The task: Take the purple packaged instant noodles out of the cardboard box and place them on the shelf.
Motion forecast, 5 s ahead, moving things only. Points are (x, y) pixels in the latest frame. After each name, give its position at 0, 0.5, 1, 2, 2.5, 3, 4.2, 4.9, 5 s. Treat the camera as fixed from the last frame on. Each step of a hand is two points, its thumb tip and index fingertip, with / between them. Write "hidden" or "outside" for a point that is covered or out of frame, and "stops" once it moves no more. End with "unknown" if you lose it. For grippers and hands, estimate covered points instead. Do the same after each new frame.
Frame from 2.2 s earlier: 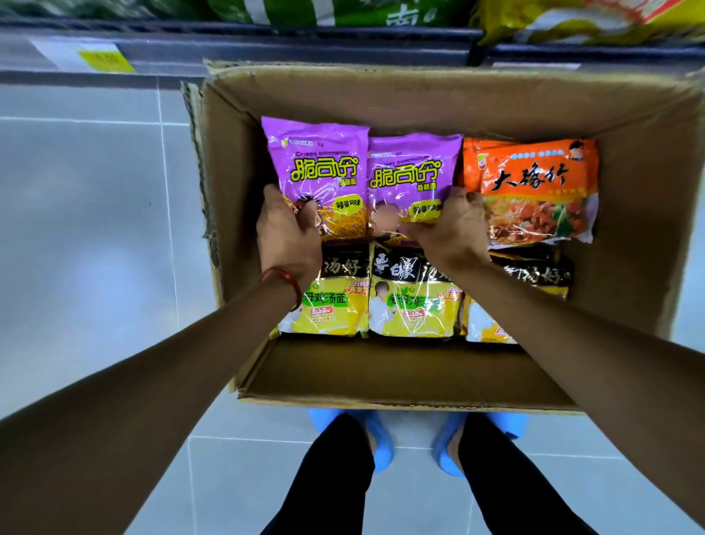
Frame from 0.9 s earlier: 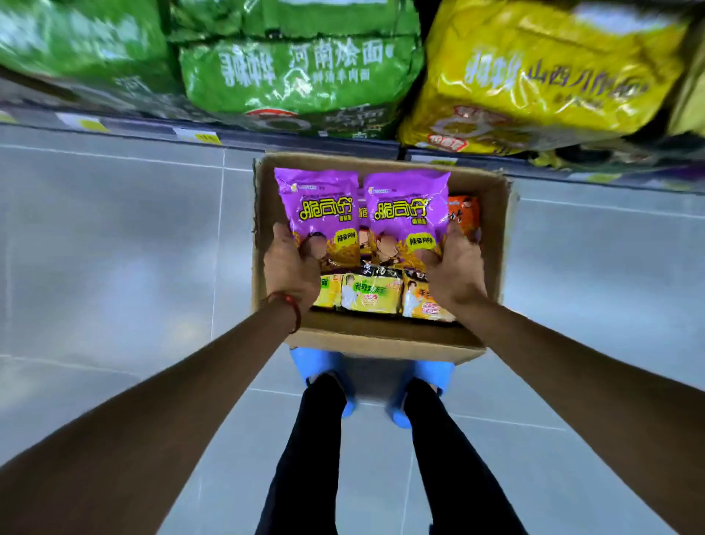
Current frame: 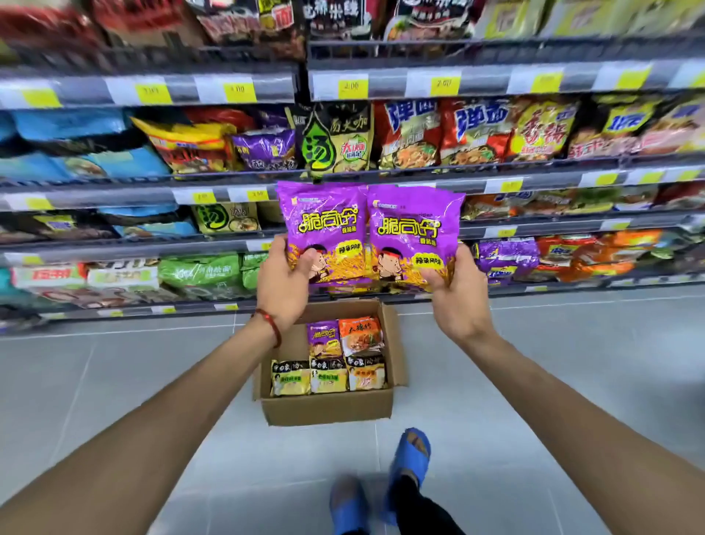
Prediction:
purple instant noodle packet: (326, 233) (474, 64) outside hidden outside outside outside outside outside
purple instant noodle packet: (413, 236) (639, 72) outside hidden outside outside hidden hidden hidden
left hand: (315, 247)/(300, 242) (469, 75)/(433, 72) outside unknown
right hand: (424, 267)/(436, 254) (649, 130)/(671, 112) outside outside outside outside outside outside outside

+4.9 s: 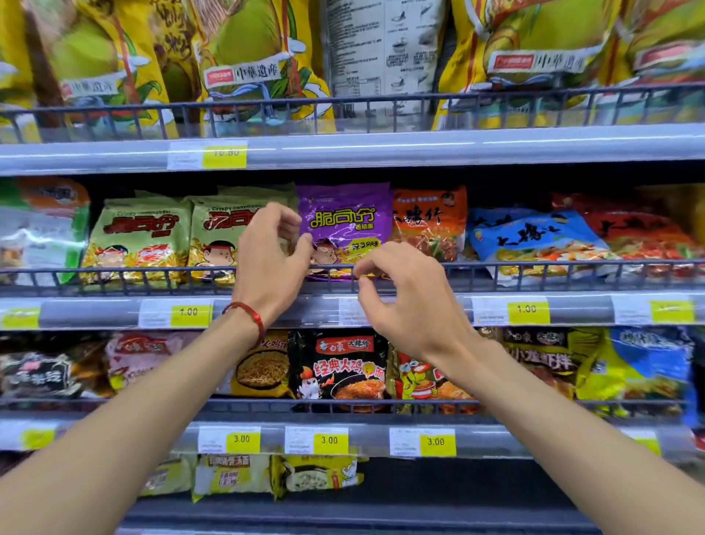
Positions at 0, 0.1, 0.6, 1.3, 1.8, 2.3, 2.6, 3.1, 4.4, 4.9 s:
left hand: (309, 234)/(300, 227) (286, 255)/(287, 246) outside/(79, 521) outside outside outside outside outside outside outside
right hand: (366, 280)/(361, 276) (340, 300)/(337, 292) (93, 534)/(104, 518) outside outside outside outside outside outside outside

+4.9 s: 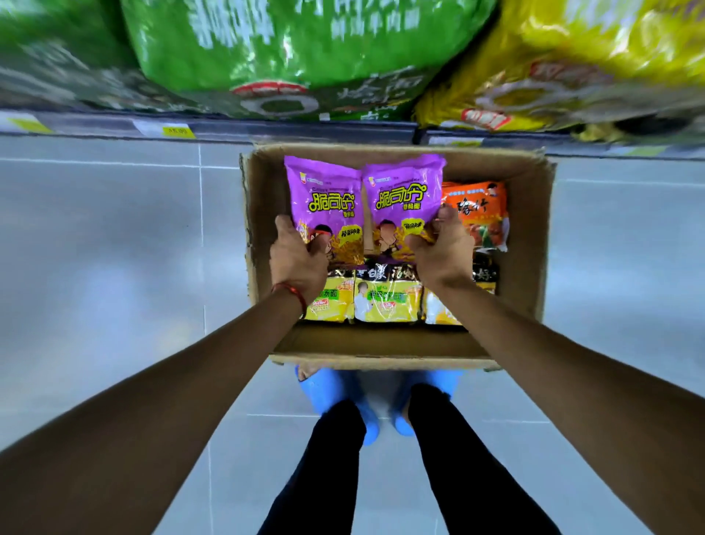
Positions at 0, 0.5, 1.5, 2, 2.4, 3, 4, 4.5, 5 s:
purple instant noodle packet: (327, 211) (478, 296) hidden hidden hidden hidden hidden hidden hidden
purple instant noodle packet: (403, 206) outside hidden hidden hidden hidden hidden hidden hidden
left hand: (322, 235)/(299, 230) (452, 389)/(353, 283) unknown
right hand: (414, 237)/(426, 222) outside unknown

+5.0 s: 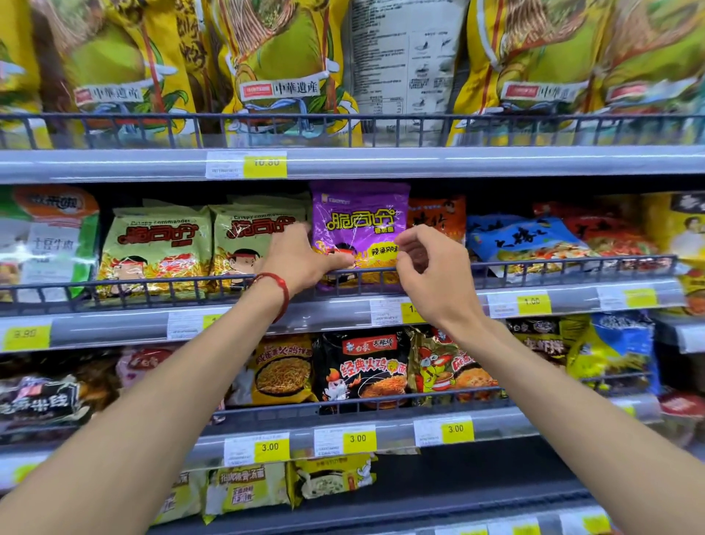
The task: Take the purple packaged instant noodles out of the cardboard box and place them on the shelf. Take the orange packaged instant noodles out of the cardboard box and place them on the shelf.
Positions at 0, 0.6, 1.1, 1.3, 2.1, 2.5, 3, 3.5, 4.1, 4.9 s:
purple instant noodle packet: (359, 233) (363, 251) stops
left hand: (369, 252)/(326, 246) (286, 315)/(284, 301) outside outside outside outside outside outside outside outside
right hand: (402, 252)/(396, 247) (336, 331)/(335, 332) outside outside outside outside outside outside outside outside

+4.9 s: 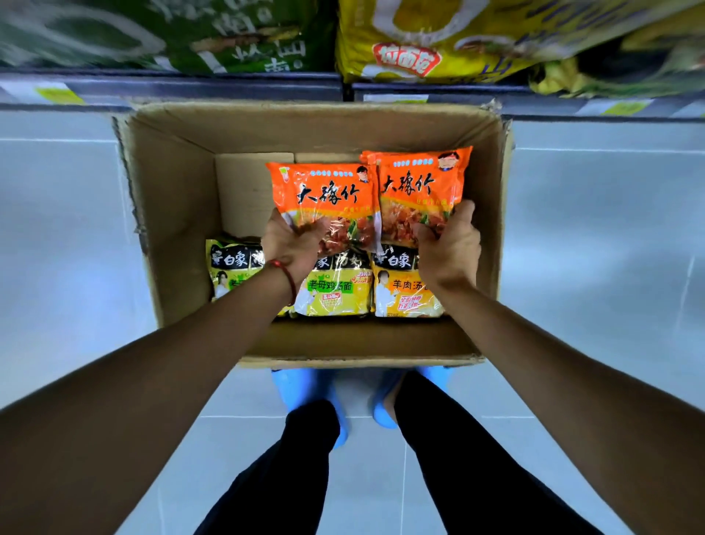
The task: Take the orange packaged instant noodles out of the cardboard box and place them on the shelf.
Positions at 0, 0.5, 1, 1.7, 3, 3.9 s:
orange instant noodle packet: (325, 206) (237, 212) hidden hidden hidden hidden
orange instant noodle packet: (418, 195) (692, 243) hidden hidden hidden hidden
left hand: (328, 216)/(299, 219) (236, 245)/(162, 217) unknown
right hand: (422, 223)/(447, 215) outside unknown

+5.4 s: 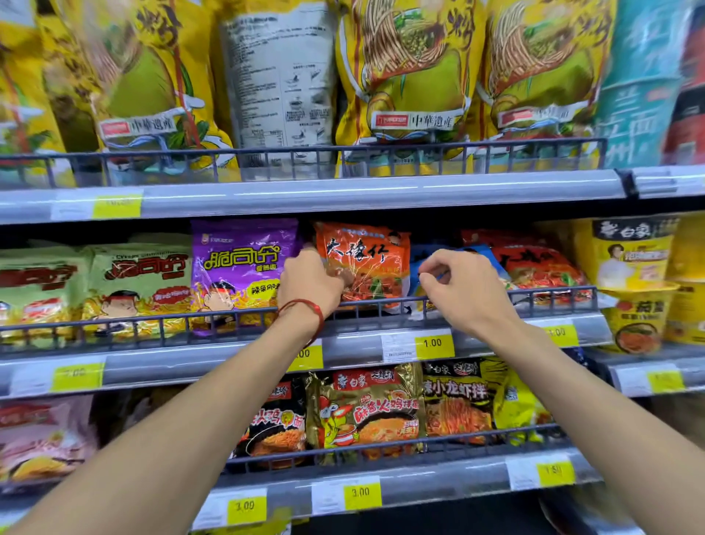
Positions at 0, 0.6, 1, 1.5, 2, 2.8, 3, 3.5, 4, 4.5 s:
left hand: (357, 270)/(323, 270) (333, 272)/(313, 249) (333, 282)/(312, 241) (323, 286)/(332, 272) (164, 473)/(181, 446) outside outside outside outside outside
right hand: (424, 272)/(418, 274) (397, 273)/(392, 277) (393, 289)/(388, 291) (386, 302)/(380, 304) (226, 473)/(230, 462) outside outside outside outside outside

